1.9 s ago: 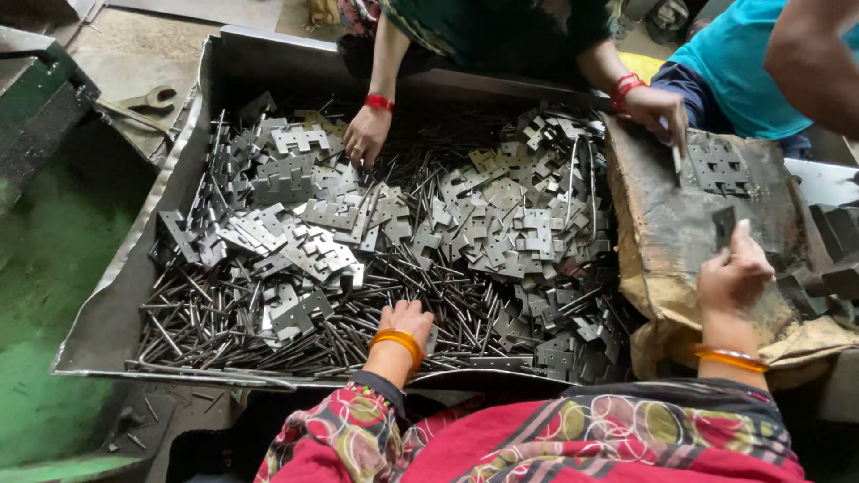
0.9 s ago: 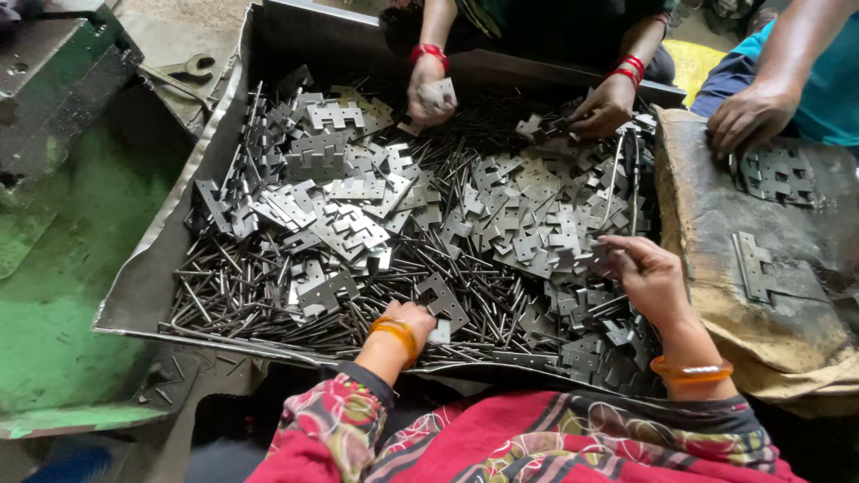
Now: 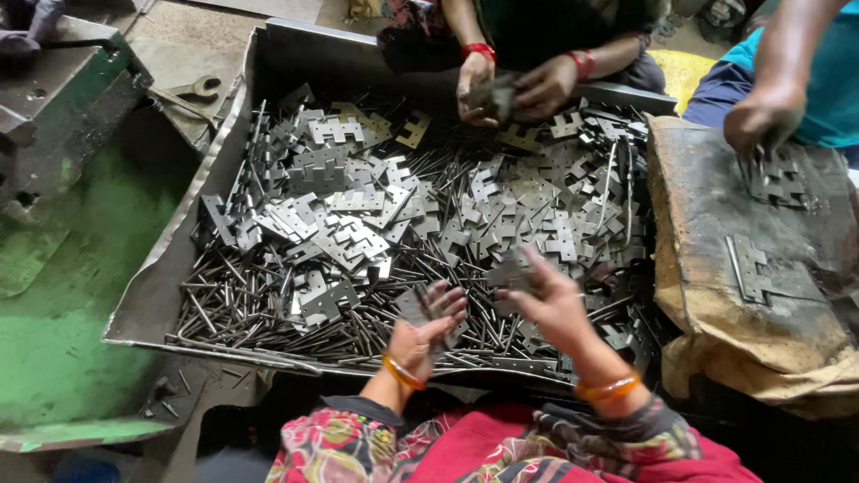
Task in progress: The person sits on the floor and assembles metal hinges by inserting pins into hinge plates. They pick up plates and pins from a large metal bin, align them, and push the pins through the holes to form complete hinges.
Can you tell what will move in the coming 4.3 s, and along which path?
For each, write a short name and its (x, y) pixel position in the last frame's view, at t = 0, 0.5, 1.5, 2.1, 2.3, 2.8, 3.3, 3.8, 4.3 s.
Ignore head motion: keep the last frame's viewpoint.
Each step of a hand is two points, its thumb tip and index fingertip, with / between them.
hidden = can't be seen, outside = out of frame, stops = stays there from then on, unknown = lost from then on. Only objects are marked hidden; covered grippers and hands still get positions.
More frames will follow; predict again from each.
notched steel hinge plate: (421, 313) (661, 262) (790, 283) (790, 283) (790, 283) (790, 283) (790, 283) (790, 283) hidden
notched steel hinge plate: (514, 274) (663, 256) (798, 286) (798, 286) (798, 286) (798, 286) (798, 286) (798, 286) hidden
notched steel hinge plate: hidden hidden (356, 315) (369, 318) (368, 316) (369, 314) (380, 321) (390, 328) (400, 333)
dark steel hinge plate: hidden hidden hidden hidden hidden (464, 226) (522, 258) hidden hidden
left hand: (443, 311)/(443, 291) (464, 341)/(478, 316) (366, 317)/(365, 287) (374, 328)/(371, 299) (375, 327)/(371, 298) (378, 321)/(374, 297) (378, 345)/(382, 324) (392, 361)/(383, 343) (394, 356)/(393, 340)
right hand: (516, 294)/(525, 247) (665, 276)/(663, 247) (460, 236)/(502, 186) (454, 231)/(503, 184) (450, 232)/(489, 190) (469, 229)/(488, 199) (532, 253)/(540, 231) (533, 290)/(533, 274) (444, 230)/(447, 214)

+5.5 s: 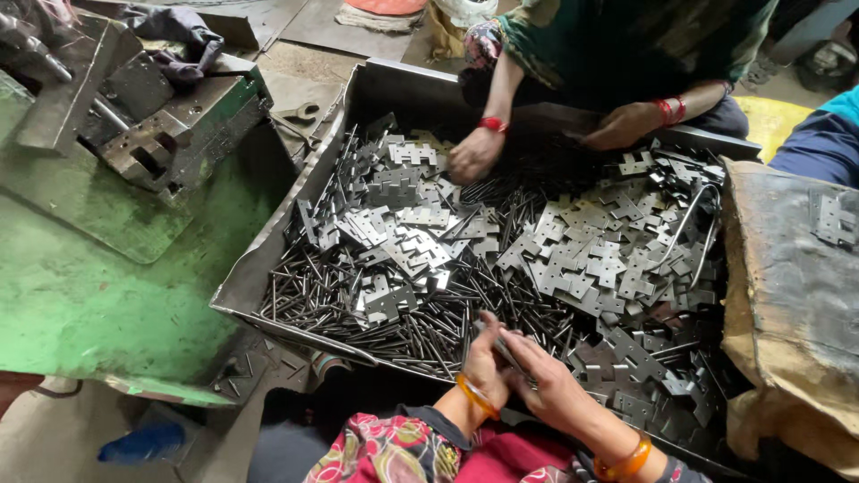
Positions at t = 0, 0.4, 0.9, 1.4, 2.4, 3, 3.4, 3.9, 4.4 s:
notched steel hinge plate: (499, 346) (687, 298) (840, 317) stops
dark steel hinge plate: (510, 357) (686, 301) (850, 321) stops
shiny steel hinge plate: hidden hidden hidden (387, 284) (453, 298) (632, 318) outside outside outside
notched steel hinge plate: hidden hidden hidden (563, 288) (593, 310) (639, 328) outside outside outside
shiny steel hinge plate: hidden hidden hidden (499, 358) (499, 358) (522, 360) (518, 358) (506, 310) (488, 358)
dark steel hinge plate: hidden hidden hidden hidden hidden hidden hidden (598, 359) (578, 359)
left hand: (495, 318)/(513, 323) (435, 314)/(411, 291) (423, 334)/(406, 318) (379, 262)/(393, 257) (455, 274)/(463, 276) (549, 361)/(531, 342) (511, 375)/(508, 352) (472, 314)/(483, 305) (475, 361)/(476, 354)
right hand: (521, 365)/(517, 330) (700, 324)/(699, 294) (696, 299)/(695, 281) (559, 290)/(552, 273) (599, 323)/(594, 292) (665, 334)/(648, 307) outside (615, 392)/(606, 359) (603, 377)/(580, 347)

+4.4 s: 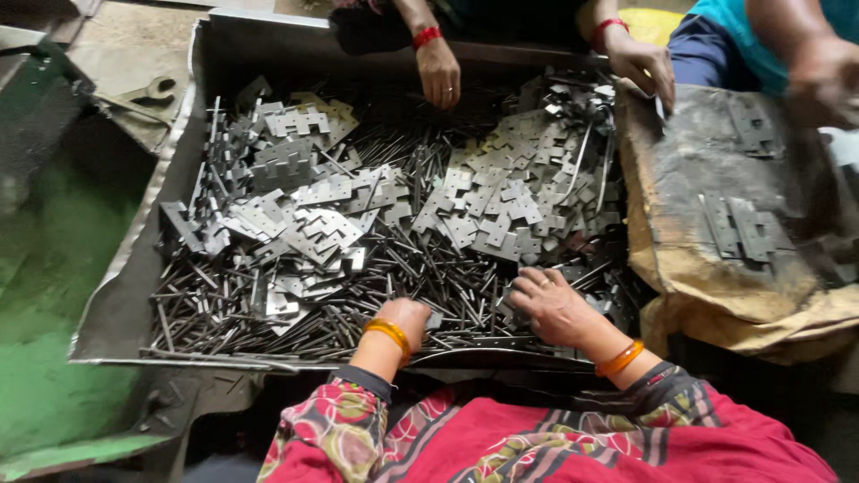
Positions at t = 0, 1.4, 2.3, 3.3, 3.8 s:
shiny steel hinge plate: (432, 319) (611, 209) hidden hidden hidden
dark steel hinge plate: (517, 303) (613, 219) hidden hidden hidden
left hand: (418, 327)/(419, 319) (366, 271)/(333, 224) (115, 418)/(120, 378) (223, 365)/(237, 350) (219, 368)/(241, 350)
right hand: (541, 315)/(517, 291) (625, 236)/(628, 207) (419, 268)/(399, 246) (333, 220)/(323, 182) (340, 228)/(320, 193)

